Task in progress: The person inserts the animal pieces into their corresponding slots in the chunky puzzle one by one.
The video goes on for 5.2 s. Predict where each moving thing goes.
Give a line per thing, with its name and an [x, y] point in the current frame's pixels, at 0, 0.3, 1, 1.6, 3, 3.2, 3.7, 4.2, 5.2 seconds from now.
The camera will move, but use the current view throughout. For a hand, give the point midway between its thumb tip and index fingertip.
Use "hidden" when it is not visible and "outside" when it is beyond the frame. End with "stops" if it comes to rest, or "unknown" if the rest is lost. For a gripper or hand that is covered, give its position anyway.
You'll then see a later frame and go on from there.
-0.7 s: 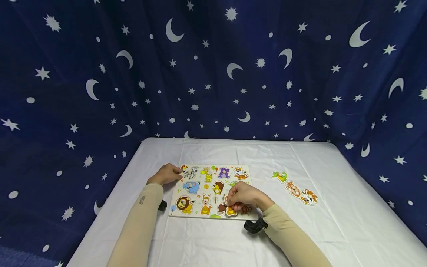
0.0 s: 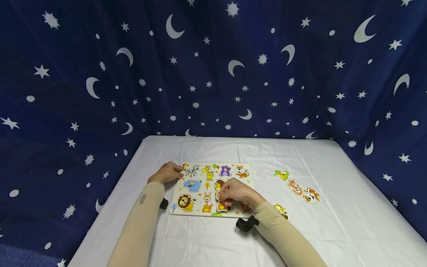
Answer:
orange kangaroo puzzle piece: [221, 203] [216, 202] [207, 205] stops
right hand: [224, 203] [219, 203] [211, 204] [209, 205] [221, 199] [232, 196] [258, 185] [275, 184] [289, 216]

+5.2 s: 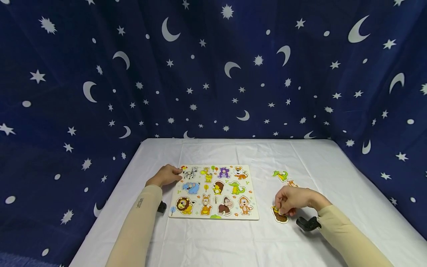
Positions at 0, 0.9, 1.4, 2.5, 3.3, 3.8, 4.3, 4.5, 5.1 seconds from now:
brown and yellow hedgehog puzzle piece: [280, 214] [279, 215] [273, 210] [259, 196] [247, 188] [237, 185] [229, 184] [225, 184] [218, 186]
right hand: [288, 216] [290, 220] [282, 215] [266, 197] [253, 188] [243, 187] [235, 185] [231, 185] [222, 186]

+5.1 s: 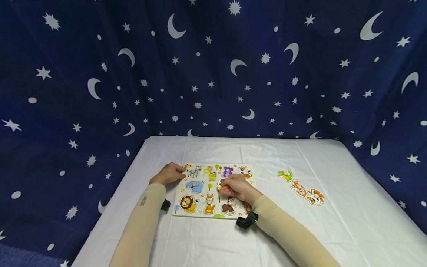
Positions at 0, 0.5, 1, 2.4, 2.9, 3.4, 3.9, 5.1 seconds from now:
right hand: [226, 185] [224, 185] [223, 186] [250, 184] [280, 172] [294, 175] [292, 177] [288, 179]

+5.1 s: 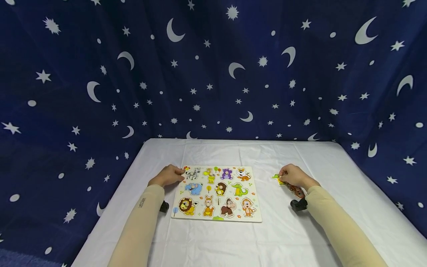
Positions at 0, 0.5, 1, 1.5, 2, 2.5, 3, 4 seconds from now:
green crocodile puzzle piece: [281, 179] [279, 180] [277, 181] [274, 182] [270, 183] [266, 183] [261, 184] [249, 185]
right hand: [286, 181] [285, 182] [285, 182] [281, 184] [276, 184] [273, 184] [268, 186] [255, 188]

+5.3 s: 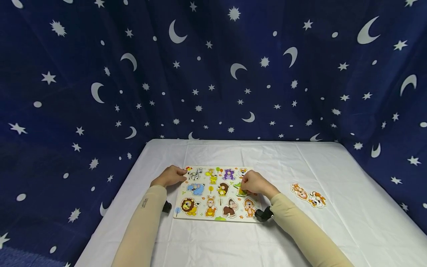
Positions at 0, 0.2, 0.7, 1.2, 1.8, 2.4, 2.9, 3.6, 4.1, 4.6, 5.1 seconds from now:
right hand: [250, 191] [249, 191] [249, 192] [249, 192] [261, 190] [288, 194] [312, 198] [327, 204] [328, 205] [328, 207] [323, 205]

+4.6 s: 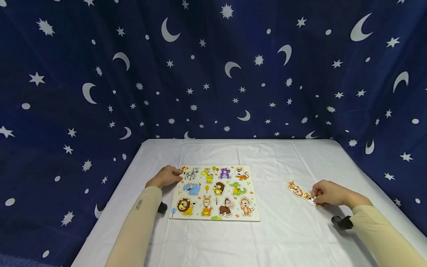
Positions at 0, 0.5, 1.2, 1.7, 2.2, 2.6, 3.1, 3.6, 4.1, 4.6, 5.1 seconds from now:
orange and white tiger puzzle piece: [311, 198] [308, 196] [295, 193] [289, 189] [279, 187] [274, 186] [269, 182] [263, 180] [258, 177] [250, 175] [244, 175]
right hand: [323, 204] [318, 203] [303, 199] [296, 194] [286, 191] [281, 189] [275, 185] [268, 182] [263, 180] [257, 179] [251, 176]

